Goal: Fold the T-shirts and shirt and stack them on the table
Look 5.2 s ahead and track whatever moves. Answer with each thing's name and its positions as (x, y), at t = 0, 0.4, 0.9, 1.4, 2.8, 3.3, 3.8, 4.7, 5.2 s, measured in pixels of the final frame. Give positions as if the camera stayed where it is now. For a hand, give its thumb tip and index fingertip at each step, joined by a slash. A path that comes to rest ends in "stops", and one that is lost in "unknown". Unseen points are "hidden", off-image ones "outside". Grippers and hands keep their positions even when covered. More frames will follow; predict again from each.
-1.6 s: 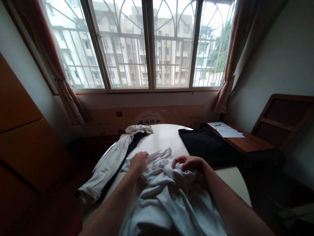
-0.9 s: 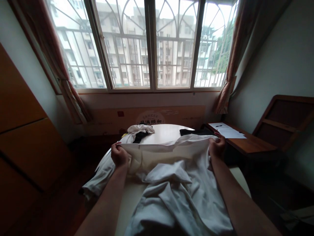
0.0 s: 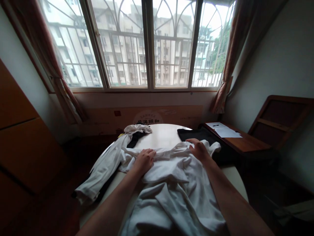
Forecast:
white T-shirt: (171, 186) (171, 184) (172, 184) (171, 170) hidden (167, 177) (166, 151) (169, 156) (167, 167)
left hand: (152, 158)/(157, 155) (150, 155)/(153, 153) (160, 150)/(161, 151) (158, 135)/(158, 135) unknown

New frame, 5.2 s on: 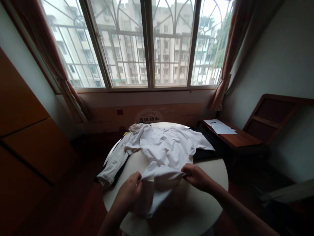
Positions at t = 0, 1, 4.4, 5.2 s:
white T-shirt: (166, 159) (173, 171) (166, 171) (166, 159)
left hand: (140, 182)/(142, 183) (144, 202)/(150, 197) (111, 197)/(112, 203) (128, 142)/(128, 142)
right hand: (187, 178)/(184, 178) (201, 209)/(194, 189) (224, 211)/(217, 206) (153, 136)/(153, 136)

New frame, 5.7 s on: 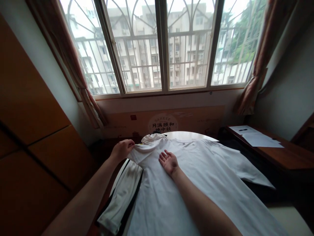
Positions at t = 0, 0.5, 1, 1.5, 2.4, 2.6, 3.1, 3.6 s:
left hand: (132, 145)/(133, 145) (140, 164)/(142, 161) (130, 140)/(131, 140) (142, 144)/(143, 143) (130, 153)/(127, 152) (129, 154)/(129, 152) (123, 169)/(130, 161) (122, 172)/(128, 167)

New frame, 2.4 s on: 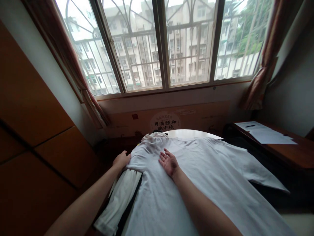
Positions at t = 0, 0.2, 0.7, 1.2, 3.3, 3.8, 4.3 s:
white T-shirt: (194, 181) (195, 181) (195, 181) (194, 181) hidden (182, 177) (184, 178)
left hand: (130, 154)/(126, 152) (128, 155)/(129, 152) (122, 170)/(129, 161) (121, 174)/(127, 168) (219, 165)/(210, 153) (222, 161)/(214, 153) (222, 162)/(215, 154)

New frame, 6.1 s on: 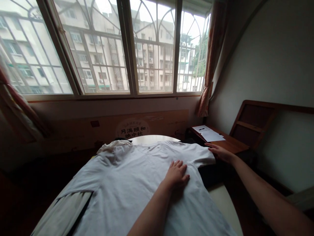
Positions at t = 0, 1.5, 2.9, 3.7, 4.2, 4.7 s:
white T-shirt: (145, 189) (146, 189) (150, 192) (152, 208) (154, 198) (154, 188)
left hand: (189, 177)/(187, 166) (185, 171)/(181, 161) (184, 171)/(177, 161) (88, 161)/(89, 161) (71, 179)/(67, 181) (84, 168)/(83, 169)
right hand: (207, 150)/(205, 147) (178, 148)/(176, 142) (204, 147)/(204, 148) (191, 144)/(189, 143) (128, 166)/(130, 161) (114, 165)/(115, 161)

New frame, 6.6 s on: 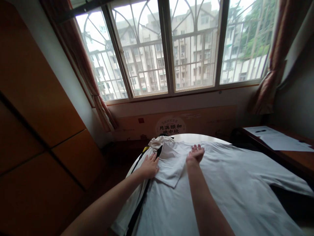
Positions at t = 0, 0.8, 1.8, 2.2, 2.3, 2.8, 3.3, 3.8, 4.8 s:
white T-shirt: (209, 185) (209, 186) (206, 198) (206, 198) (214, 201) (216, 201) (204, 195) (203, 190) (199, 184)
left hand: (159, 167)/(160, 157) (163, 151)/(165, 144) (175, 157)/(173, 149) (182, 160)/(181, 152) (184, 163)/(183, 155) (193, 161)/(189, 151) (263, 180)/(268, 178) (274, 172)/(275, 174) (267, 165)/(269, 164)
right hand: (203, 146)/(200, 141) (203, 145)/(202, 142) (241, 119)/(239, 115) (302, 170)/(298, 169) (305, 176)/(302, 177) (288, 171)/(293, 176) (289, 170)/(292, 167) (299, 168)/(296, 165) (272, 144)/(261, 142)

